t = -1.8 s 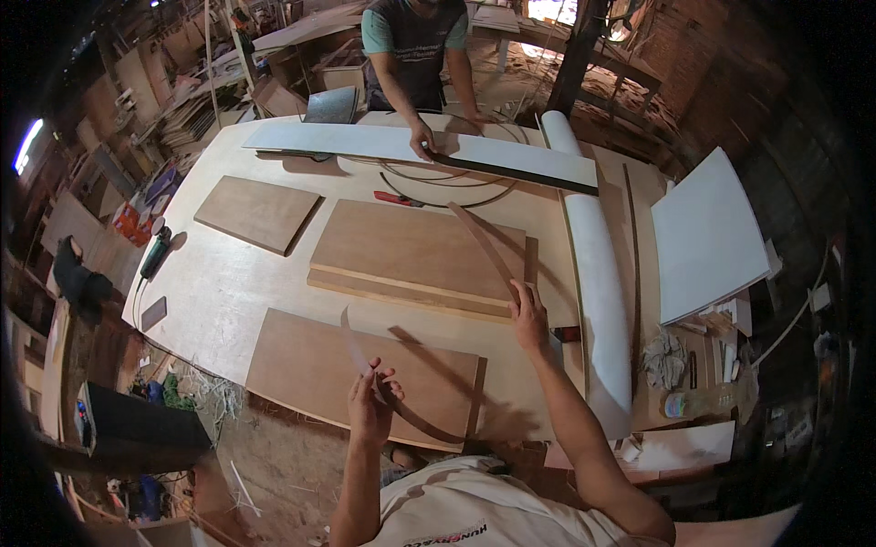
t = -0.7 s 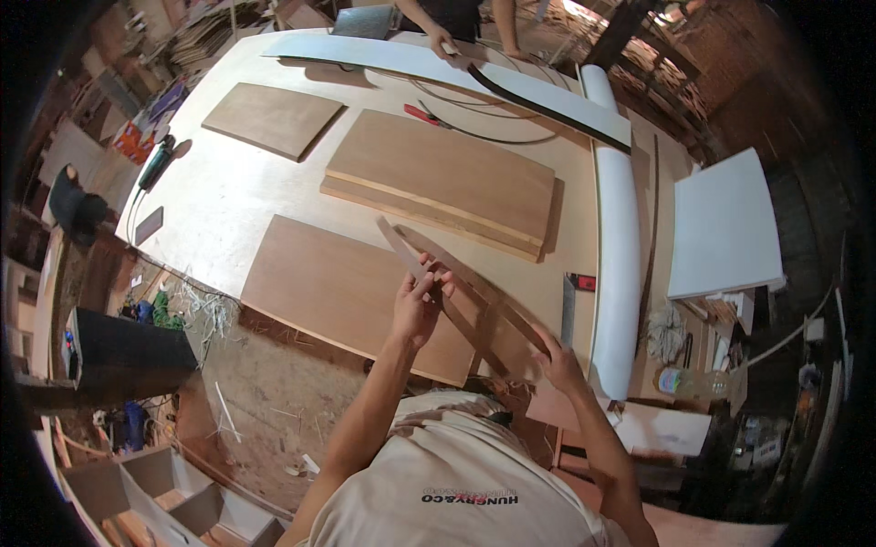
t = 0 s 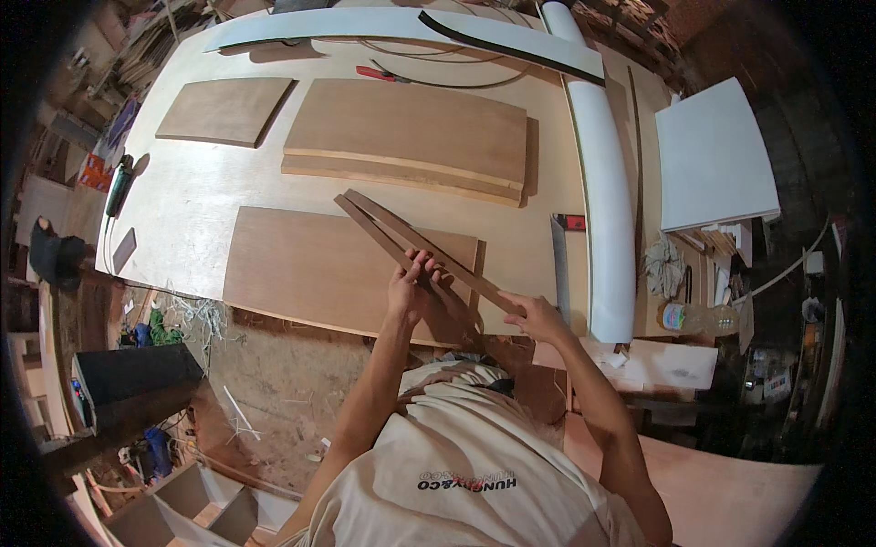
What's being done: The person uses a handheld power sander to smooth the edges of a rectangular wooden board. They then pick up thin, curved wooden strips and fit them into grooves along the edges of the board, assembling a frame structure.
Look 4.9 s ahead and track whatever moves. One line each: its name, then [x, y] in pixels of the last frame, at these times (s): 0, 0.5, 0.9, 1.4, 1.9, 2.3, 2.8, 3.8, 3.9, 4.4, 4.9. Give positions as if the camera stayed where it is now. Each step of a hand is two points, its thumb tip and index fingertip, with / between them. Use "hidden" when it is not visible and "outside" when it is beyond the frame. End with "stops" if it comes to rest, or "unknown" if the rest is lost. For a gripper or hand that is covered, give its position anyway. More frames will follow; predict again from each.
thin curved wood-grain edging strip: [408, 263] [424, 273] [418, 274] [471, 233] [460, 259] [331, 266] [299, 284] [311, 313] [311, 314] [345, 316] [342, 312]
thin curved wood-grain edging strip: [433, 252] [440, 259] [440, 263] [628, 181] [640, 171] stops
left hand: [415, 263]/[412, 250] [413, 260]/[412, 249] [414, 260]/[412, 247] [489, 283]/[491, 254] [461, 270]/[464, 237] [269, 230]/[282, 206] [241, 271]/[233, 261] [247, 289]/[245, 290] stops
right hand: [505, 320]/[501, 293] [490, 327]/[489, 327] [501, 318]/[496, 315] [638, 226]/[637, 219] [519, 354]/[513, 355] [514, 332]/[513, 321] [488, 306]/[489, 278] [477, 322]/[485, 311] [477, 322]/[485, 312] [474, 327]/[479, 320] [482, 327]/[488, 322]

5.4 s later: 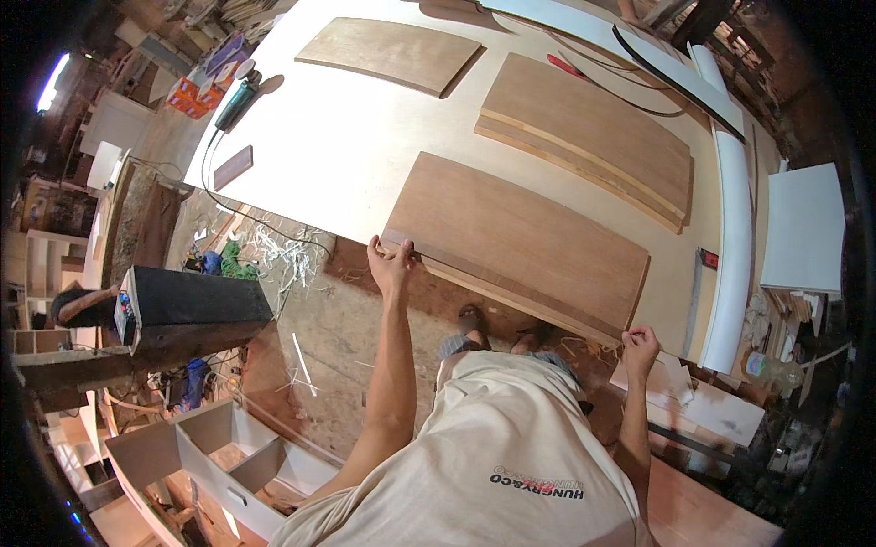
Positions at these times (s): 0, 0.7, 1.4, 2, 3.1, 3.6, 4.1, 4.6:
thin curved wood-grain edging strip: [504, 284] [576, 277] [615, 225] stops
thin curved wood-grain edging strip: [778, 236] [778, 236] [773, 243] [721, 244] [550, 285] [520, 289] [532, 296] [658, 283]
left hand: [407, 241]/[381, 236] [445, 217]/[422, 207] [452, 207]/[424, 187] [642, 164]/[625, 134] [403, 232]/[390, 212] [427, 246]/[416, 247] [430, 244]/[411, 239] [536, 205]/[522, 172]
right hand: [626, 335]/[632, 332] [656, 311]/[658, 309] [748, 284]/[754, 282] [706, 339]/[706, 332] [623, 324]/[652, 305] [620, 329]/[630, 325] [610, 335]/[619, 333] [717, 357]/[719, 356]

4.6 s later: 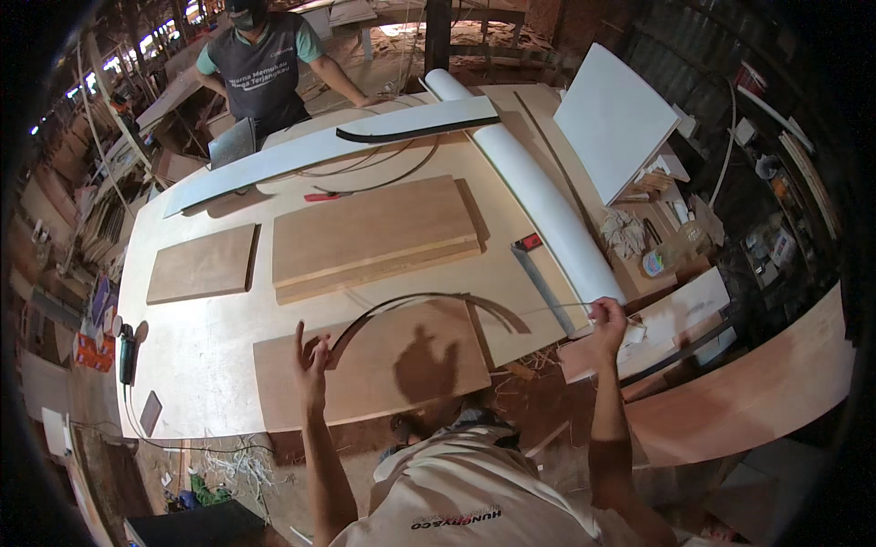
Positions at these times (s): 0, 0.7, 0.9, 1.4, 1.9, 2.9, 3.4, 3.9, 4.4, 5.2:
thin curved wood-grain edging strip: [479, 310] [513, 209] [516, 192] [522, 208] stops
wood-grain edging strip with black back: [418, 133] [418, 133] [418, 133] [423, 135] [424, 141] [436, 133] [479, 55] [435, 111] [335, 271] [374, 397]
left hand: [324, 342]/[306, 323] [406, 340]/[391, 327] [415, 374]/[386, 361] [421, 374]/[393, 365] [430, 367]/[396, 361] [372, 153]/[369, 130] [378, 162]/[370, 148] [427, 101]/[415, 93] [253, 200]/[263, 186] [266, 413]/[262, 410]
right hand: [594, 307]/[594, 304] [561, 290]/[562, 278] [556, 237]/[557, 221] [386, 128]/[386, 130] [337, 143]/[335, 136] [367, 114]/[362, 116] [518, 37]/[501, 32] unknown

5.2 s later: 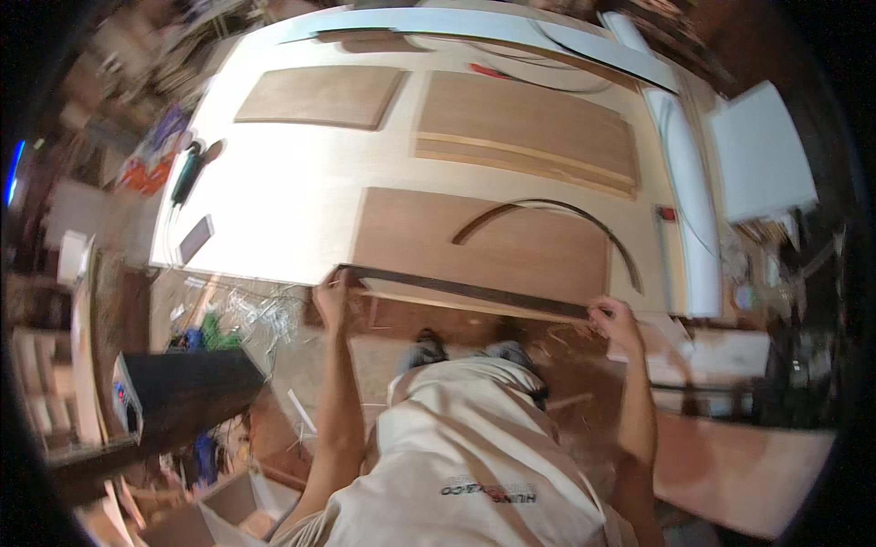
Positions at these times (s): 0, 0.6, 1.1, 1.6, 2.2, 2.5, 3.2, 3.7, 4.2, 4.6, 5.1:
wood-grain edging strip with black back: [468, 290] [475, 290] [472, 286] [459, 338] [407, 334] [410, 344] [487, 374] [512, 377] [450, 492] [432, 498] outside
left hand: [338, 272]/[331, 268] [340, 278]/[341, 276] [344, 277]/[342, 274] [291, 307]/[295, 302] [245, 328]/[253, 332] [242, 342]/[255, 345] [312, 400]/[307, 385] [323, 373]/[325, 361] [296, 363]/[300, 357] [316, 373]/[315, 378] [279, 377]/[261, 356]
right hand: [587, 307]/[586, 306] [588, 295]/[597, 297] [599, 294]/[607, 296] [660, 312]/[652, 309] [611, 319]/[609, 330] [630, 315]/[626, 326] [672, 341]/[668, 348] [686, 367]/[679, 375] [652, 467]/[647, 457] [536, 506]/[548, 477] outside

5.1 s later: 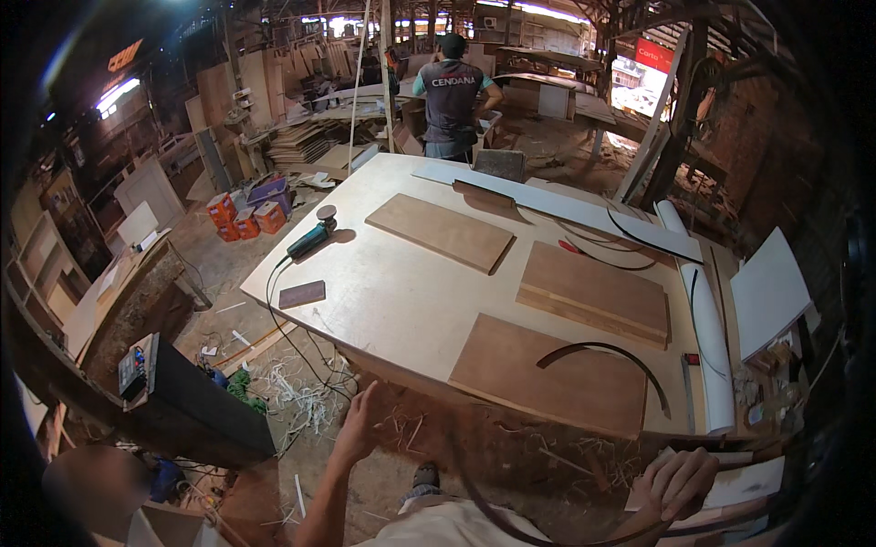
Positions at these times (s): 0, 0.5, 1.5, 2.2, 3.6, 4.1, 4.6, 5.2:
wood-grain edging strip with black back: [527, 537] [567, 467] [570, 424] [598, 427] [521, 409] [508, 402] [491, 400] [480, 420]
left hand: [388, 417]/[381, 394] [553, 480]/[558, 465] [549, 435]/[568, 414] [593, 434]/[602, 420] [379, 319]/[382, 311] [366, 330]/[368, 322] [360, 341]/[364, 335] [364, 384]/[374, 386]
right hand: [661, 514]/[664, 507] [631, 449]/[623, 446] [643, 431]/[633, 427] [654, 457]/[654, 435] [628, 456]/[612, 447] [626, 444]/[613, 438] [621, 440]/[609, 435] [624, 447]/[614, 444]

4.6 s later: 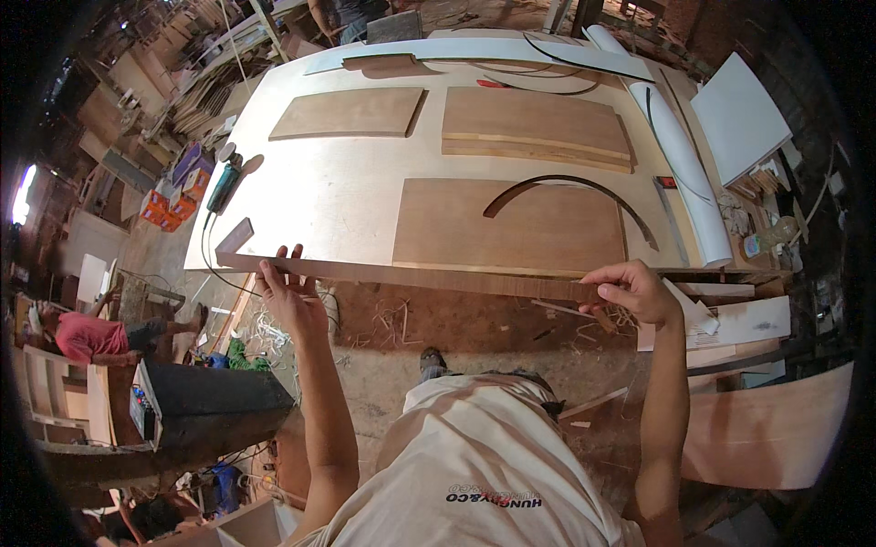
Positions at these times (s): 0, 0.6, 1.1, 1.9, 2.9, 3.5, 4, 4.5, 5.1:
wood-grain edging strip with black back: [418, 278] [418, 303] [422, 309] [483, 373] [566, 280] [569, 269] stops
left hand: [264, 265]/[269, 257] [285, 309]/[299, 306] [301, 308]/[313, 305] [526, 376]/[521, 360] [439, 299]/[435, 282] [459, 286]/[465, 271] [464, 285]/[471, 270] stops
right hand: [600, 291]/[584, 286] [609, 297]/[596, 295] [608, 313]/[595, 310] [587, 350]/[585, 357] [631, 271]/[630, 268] [628, 270]/[626, 265] stops

